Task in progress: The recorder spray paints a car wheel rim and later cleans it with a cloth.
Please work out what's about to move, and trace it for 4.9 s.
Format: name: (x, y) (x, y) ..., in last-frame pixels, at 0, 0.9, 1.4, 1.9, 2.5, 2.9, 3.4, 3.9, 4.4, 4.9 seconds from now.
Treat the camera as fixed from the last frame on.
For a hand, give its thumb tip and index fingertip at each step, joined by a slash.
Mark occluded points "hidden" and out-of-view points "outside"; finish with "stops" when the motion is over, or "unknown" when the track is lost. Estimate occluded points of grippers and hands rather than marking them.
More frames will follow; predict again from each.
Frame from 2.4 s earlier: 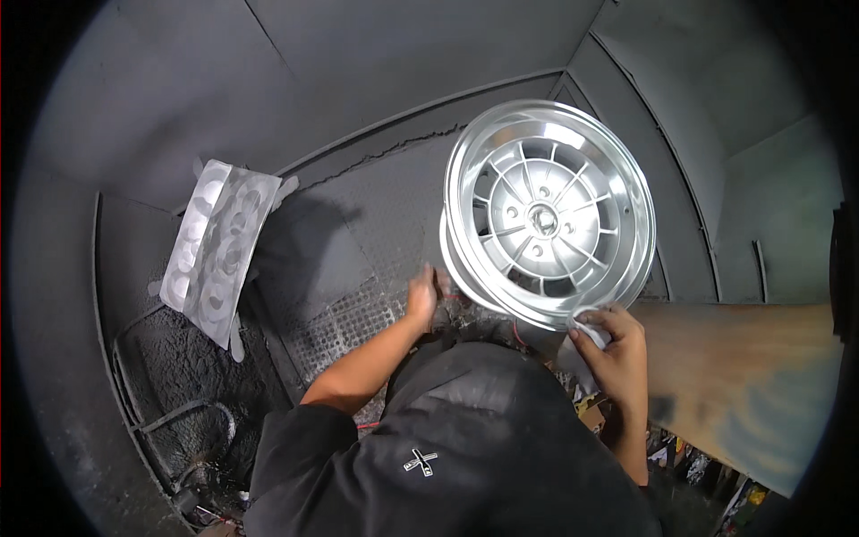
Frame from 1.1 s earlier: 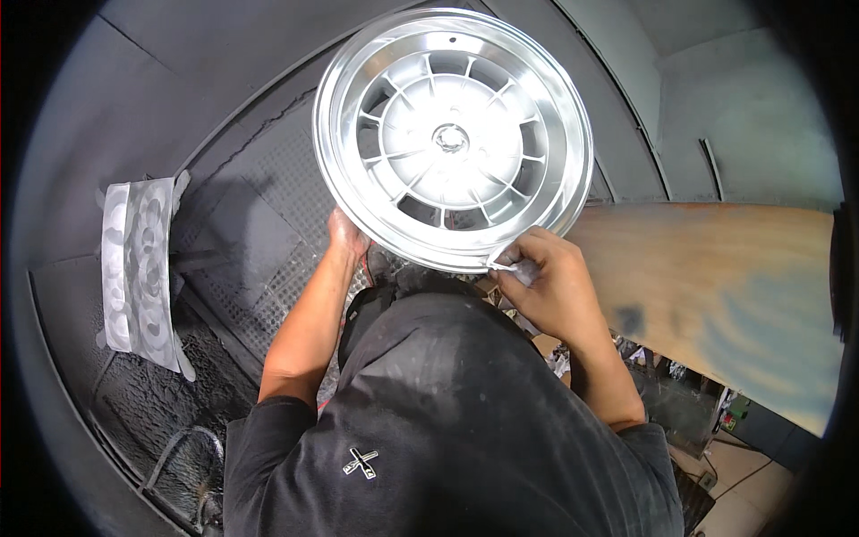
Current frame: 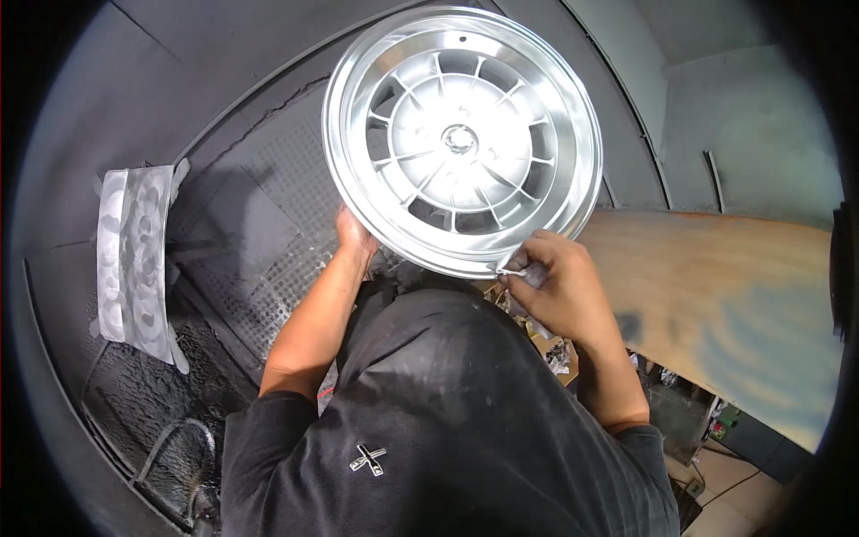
silver car wheel rim: (460, 140) (471, 145) (476, 144) (474, 143) (479, 148) (478, 146) (474, 144) (476, 149) (473, 151) (468, 145)
small white cloth: (525, 273) (523, 240) (593, 137) (595, 123) (594, 132) (587, 129) (599, 83) (595, 151) (612, 102) (575, 173)
left hand: (355, 188)/(367, 177) (345, 184)/(366, 179) (342, 170)/(362, 168) (343, 181)/(365, 178) (347, 186)/(368, 183) (347, 189)/(368, 185) (346, 177)/(367, 175) (345, 187)/(365, 185) (353, 209)/(373, 201) (326, 156)/(351, 157)
right hand: (514, 279)/(524, 266) (535, 262)/(520, 248) (606, 151)/(579, 137) (595, 135)/(574, 113) (599, 154)/(582, 128) (595, 153)/(580, 127) (586, 133)/(585, 133) (590, 180)/(583, 172) (588, 136)/(580, 133) (582, 188)/(577, 187)

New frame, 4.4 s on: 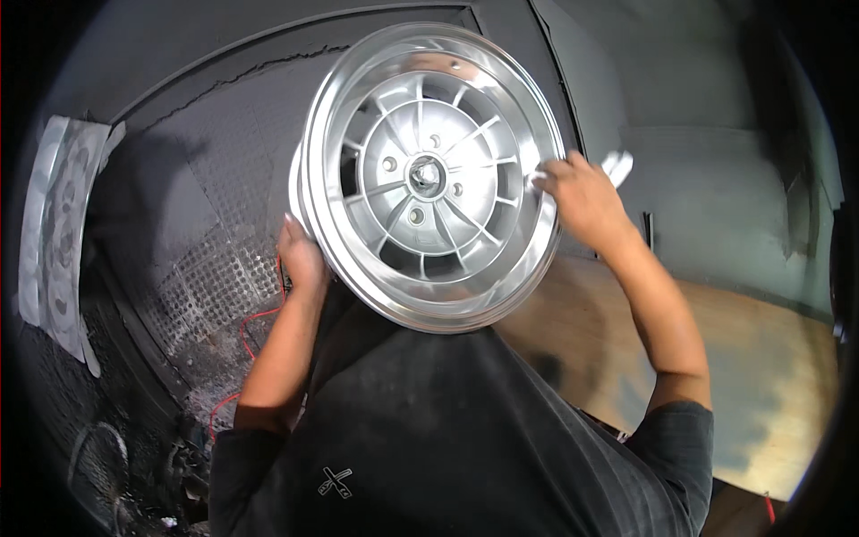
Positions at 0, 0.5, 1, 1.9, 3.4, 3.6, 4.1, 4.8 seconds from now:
small white cloth: (588, 169) (534, 228) (574, 161) (540, 192) (531, 283) (582, 250) (557, 160) (556, 155)
left hand: (290, 216)/(312, 210) (275, 153)/(300, 158) (287, 155)/(306, 157) (287, 172)/(303, 173) (284, 217)/(313, 218) (291, 203)/(312, 196) (299, 199)/(312, 191) (299, 189)/(314, 183)
right hand: (556, 195)/(547, 189) (538, 244)/(533, 241) (549, 188)/(542, 185) (549, 208)/(545, 207) (539, 284)/(537, 273) (579, 240)/(582, 231) (555, 167)/(564, 164) (553, 162)/(563, 162)

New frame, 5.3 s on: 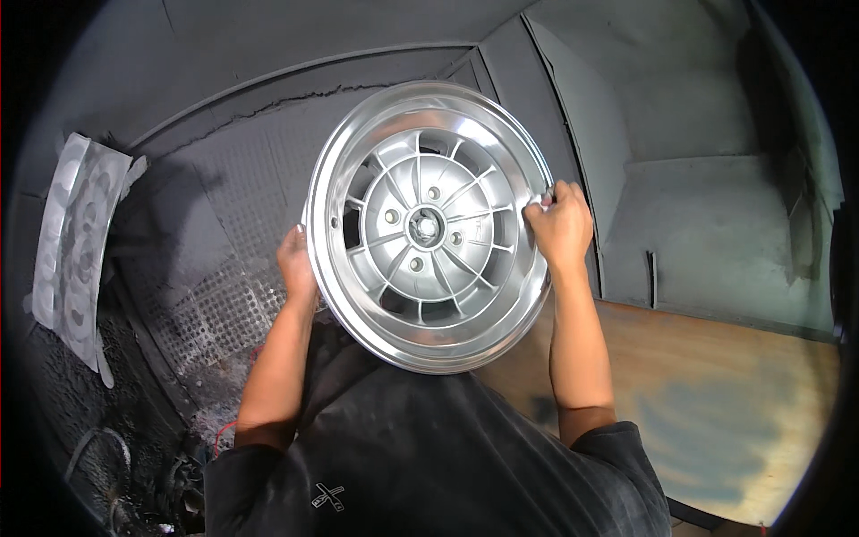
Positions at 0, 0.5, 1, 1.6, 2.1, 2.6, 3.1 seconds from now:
small white cloth: (544, 201) (540, 194) (543, 203) (543, 217) (558, 258) (550, 283) (566, 216)
right hand: (540, 207)/(551, 207) (538, 203)/(548, 201) (542, 210)/(548, 207) (542, 234)/(537, 230) (529, 275)/(530, 275) (528, 297)/(526, 297) (545, 247)/(540, 246)

